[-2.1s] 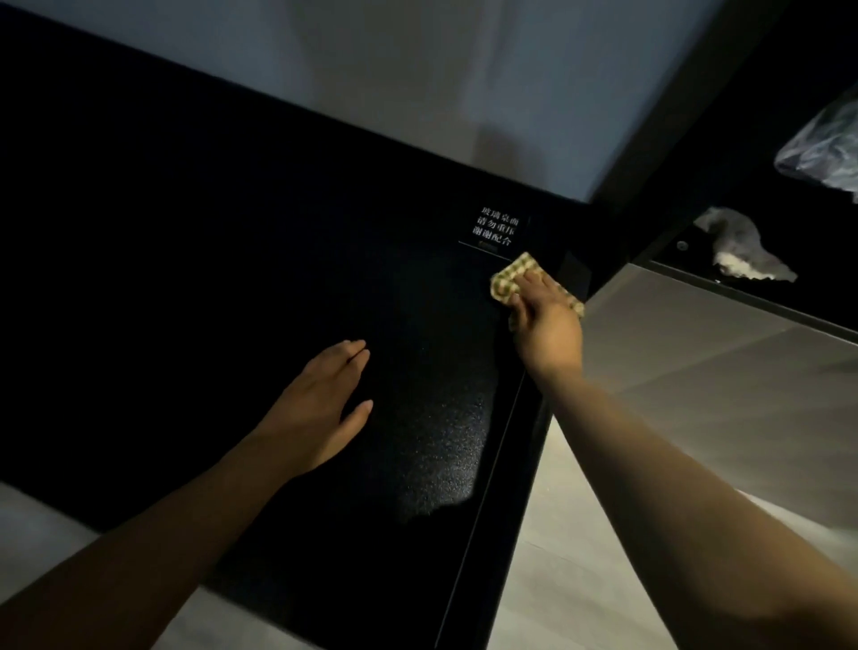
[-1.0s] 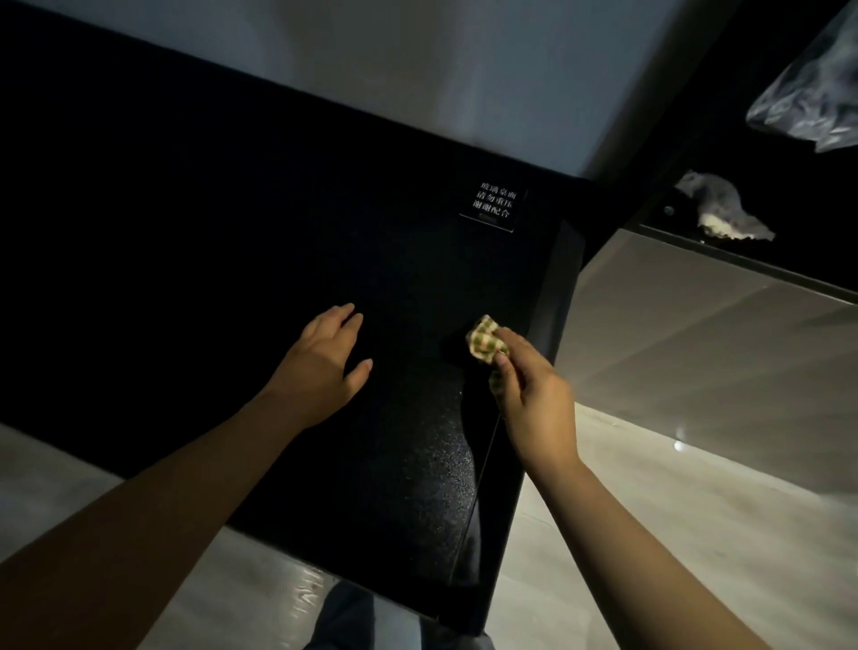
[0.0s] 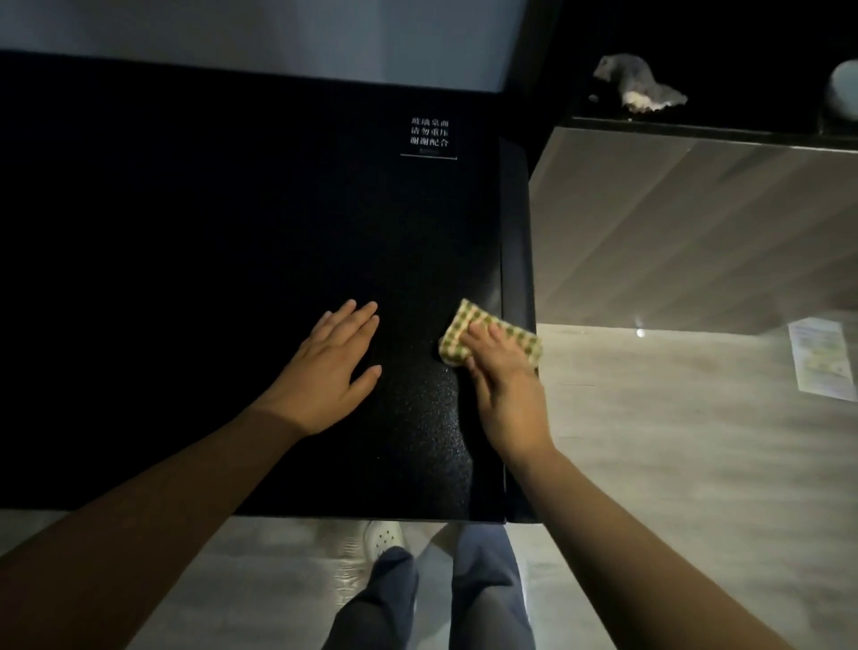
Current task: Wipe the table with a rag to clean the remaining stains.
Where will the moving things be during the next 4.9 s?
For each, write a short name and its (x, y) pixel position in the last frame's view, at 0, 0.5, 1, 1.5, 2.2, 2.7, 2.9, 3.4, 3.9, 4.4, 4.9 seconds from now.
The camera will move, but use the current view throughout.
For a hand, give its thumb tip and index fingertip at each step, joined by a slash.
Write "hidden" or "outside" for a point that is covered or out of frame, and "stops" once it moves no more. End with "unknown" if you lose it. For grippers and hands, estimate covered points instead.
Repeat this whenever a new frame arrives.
yellow checkered rag: (480, 334) (506, 358) (445, 502) (433, 533) (372, 468) (458, 241) (457, 186) (393, 242) (442, 85) (406, 101) (369, 105)
left hand: (383, 363)/(379, 308) (368, 425)/(364, 365) (350, 529)/(336, 456) (315, 586)/(311, 496) (243, 485)/(244, 427) (269, 362)/(265, 313) (282, 321)/(279, 278) (273, 248)/(279, 210) (288, 195)/(286, 158) (298, 204)/(289, 165) (299, 203)/(290, 164)
right hand: (471, 363)/(460, 334) (519, 378)/(513, 345) (445, 529)/(422, 501) (428, 569)/(410, 535) (375, 493)/(363, 478) (474, 231)/(468, 223) (468, 192)/(464, 183) (403, 236)/(393, 236) (454, 86)/(454, 82) (420, 92)/(413, 92) (364, 113)/(359, 115)

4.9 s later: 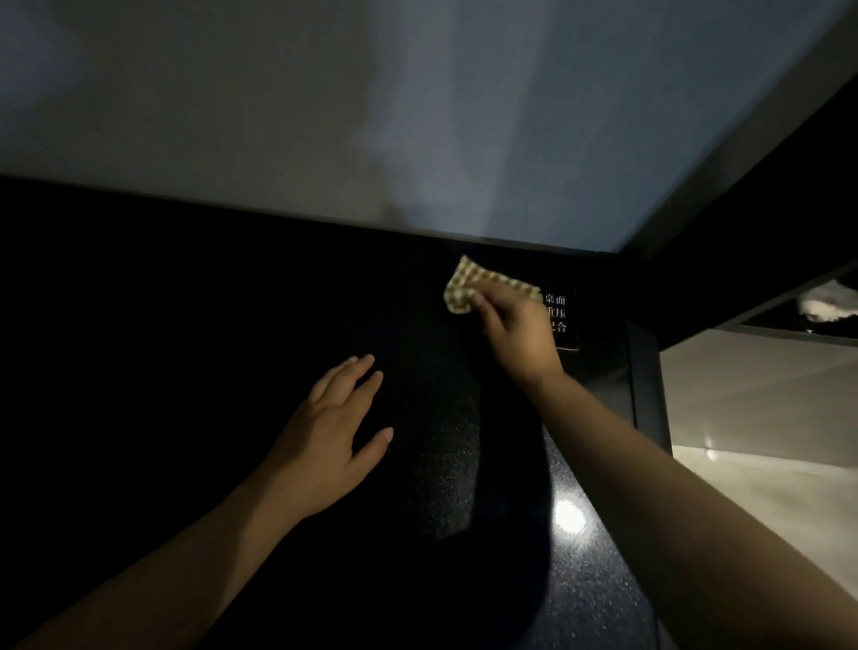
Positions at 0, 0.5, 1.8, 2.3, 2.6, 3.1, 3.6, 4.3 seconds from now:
yellow checkered rag: (480, 285) (566, 285) (502, 373) (529, 367) (499, 489) (532, 456) (564, 530) (490, 593)
left hand: (395, 421)/(383, 360) (397, 426)/(384, 365) (398, 512)/(394, 441) (412, 566)/(410, 488) (406, 583)/(405, 502) (402, 625)/(403, 534) (409, 573)/(393, 488) (377, 644)/(374, 544)
right hand: (474, 297)/(465, 292) (558, 309)/(554, 293) (493, 404)/(486, 376) (539, 388)/(529, 365) (494, 522)/(478, 494) (522, 489)/(514, 462) (583, 547)/(573, 512) (479, 634)/(474, 593)

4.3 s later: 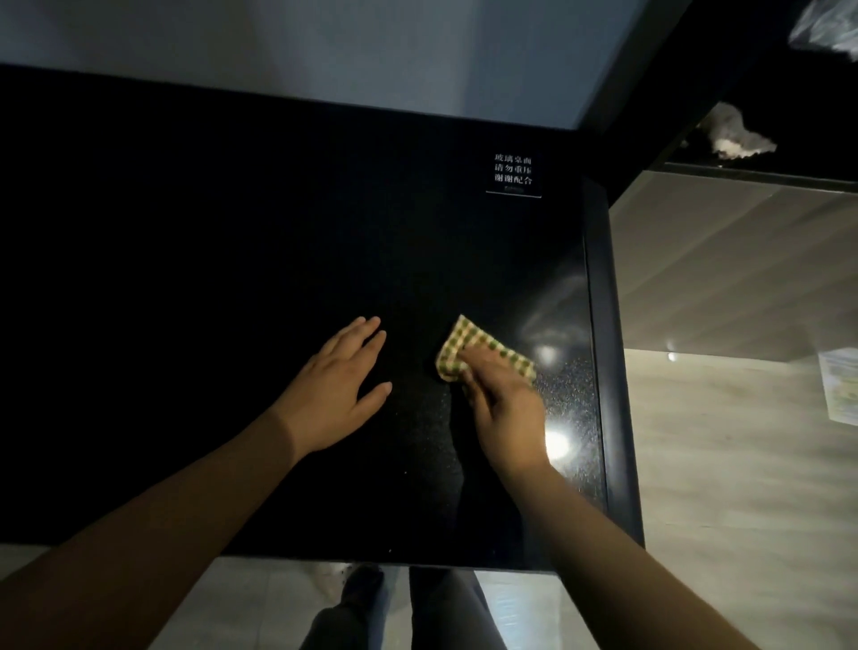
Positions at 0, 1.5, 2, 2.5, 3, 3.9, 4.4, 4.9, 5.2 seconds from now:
yellow checkered rag: (473, 350) (441, 626) (324, 512) (247, 615) (429, 425) (500, 120) (431, 191) (443, 144) (448, 217)
left hand: (392, 380)/(385, 324) (301, 589)/(295, 511) (225, 603)/(216, 525) (119, 602)/(129, 508) (204, 517)/(204, 436) (353, 281)/(333, 237) (356, 277)/(332, 244) (360, 280)/(334, 243) (356, 291)/(332, 245)
right hand: (466, 376)/(461, 352) (459, 626)/(440, 610) (349, 516)/(337, 491) (272, 586)/(259, 609) (449, 416)/(439, 403) (515, 116)/(509, 118) (442, 194)/(431, 194) (440, 161)/(438, 155) (460, 206)/(447, 200)

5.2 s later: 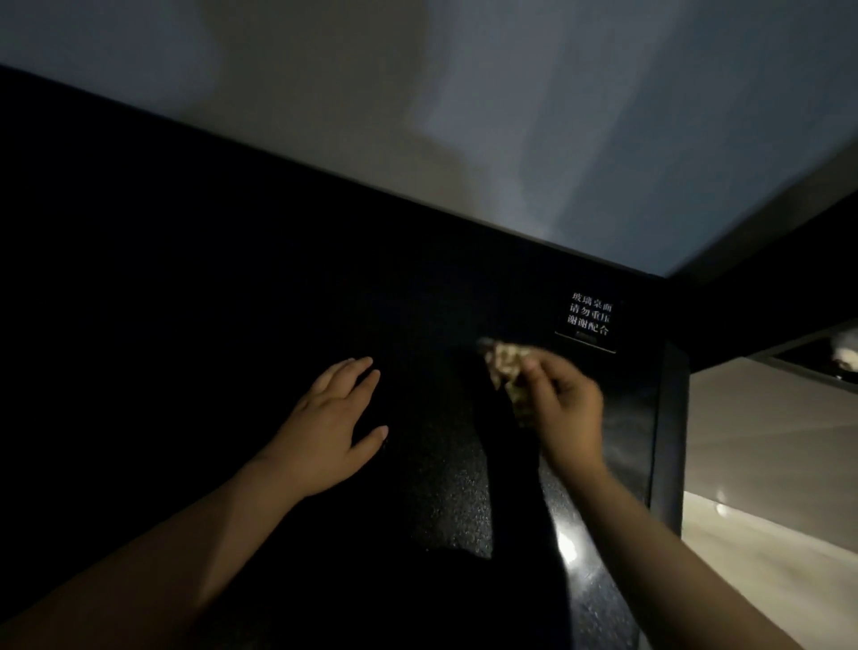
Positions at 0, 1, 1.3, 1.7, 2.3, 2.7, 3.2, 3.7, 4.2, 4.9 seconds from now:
yellow checkered rag: (508, 369) (458, 448) (430, 565) (428, 611) outside outside (512, 414) (522, 238) (485, 243) (434, 268)
left hand: (389, 424)/(378, 362) (281, 534)/(293, 464) (257, 588)/(274, 505) outside/(247, 560) outside/(184, 621) outside/(212, 552) (251, 478)/(264, 399) (324, 317)/(331, 271) (345, 296)/(342, 237) (347, 303)/(342, 240)
right hand: (524, 360)/(512, 351) (442, 479)/(440, 451) (449, 582)/(439, 562) (405, 642)/(404, 603) outside (431, 647)/(417, 625) (538, 404)/(532, 384) (535, 240)/(534, 232) (475, 264)/(479, 245) (432, 287)/(436, 274)

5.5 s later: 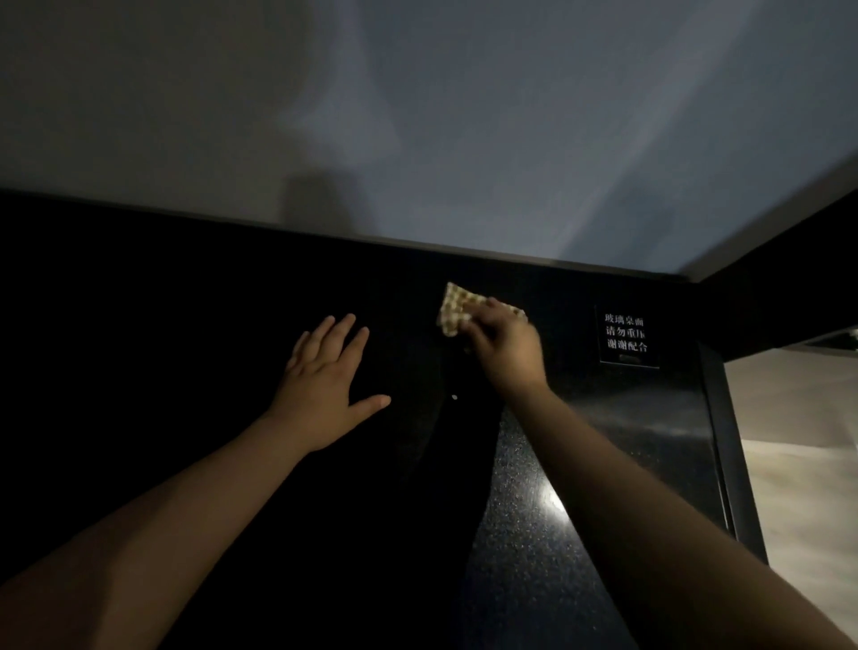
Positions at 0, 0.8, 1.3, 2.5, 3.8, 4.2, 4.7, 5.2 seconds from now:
yellow checkered rag: (465, 310) (495, 344) (435, 457) outside outside (545, 647) outside outside
left hand: (391, 391)/(363, 318) (375, 430)/(354, 368) (353, 516)/(329, 451) outside outside outside outside outside
right hand: (465, 323)/(463, 306) (498, 362)/(505, 339) (446, 475)/(440, 450) outside outside outside outside outside

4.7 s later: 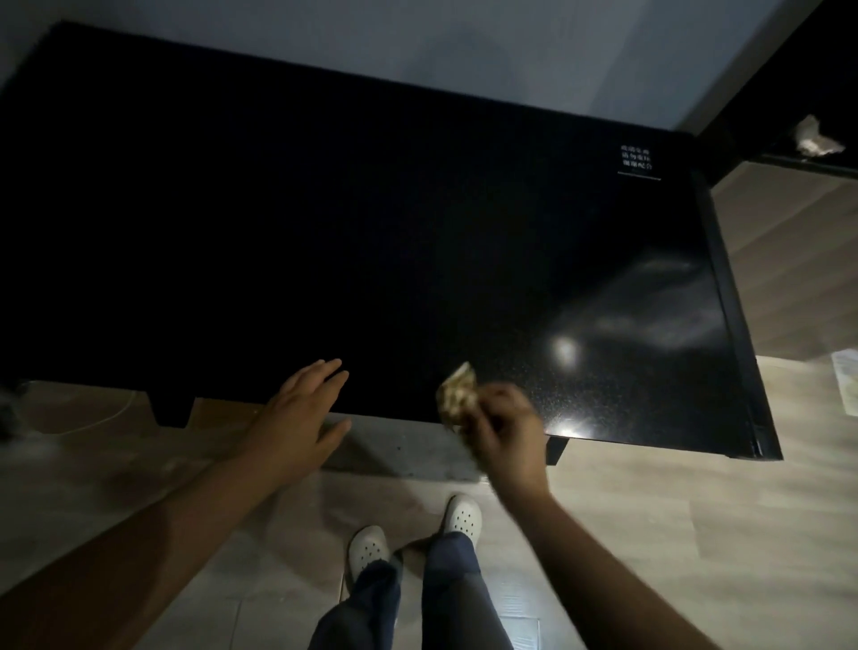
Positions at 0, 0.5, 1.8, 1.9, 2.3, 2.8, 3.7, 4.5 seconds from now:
yellow checkered rag: (457, 398) (416, 415) (519, 109) (511, 109) (490, 155) (463, 148) (478, 87) (490, 137)
left hand: (351, 416)/(345, 363) (342, 420)/(333, 369) (435, 203)/(406, 177) (435, 200)/(406, 178) (436, 195)/(407, 177) (430, 215)/(405, 191) (429, 223)/(406, 189) (434, 214)/(405, 182)
right hand: (472, 410)/(462, 406) (422, 422)/(420, 427) (524, 112)/(524, 114) (514, 117)/(514, 115) (498, 164)/(494, 162) (470, 155)/(470, 158) (479, 95)/(480, 100) (494, 149)/(493, 147)

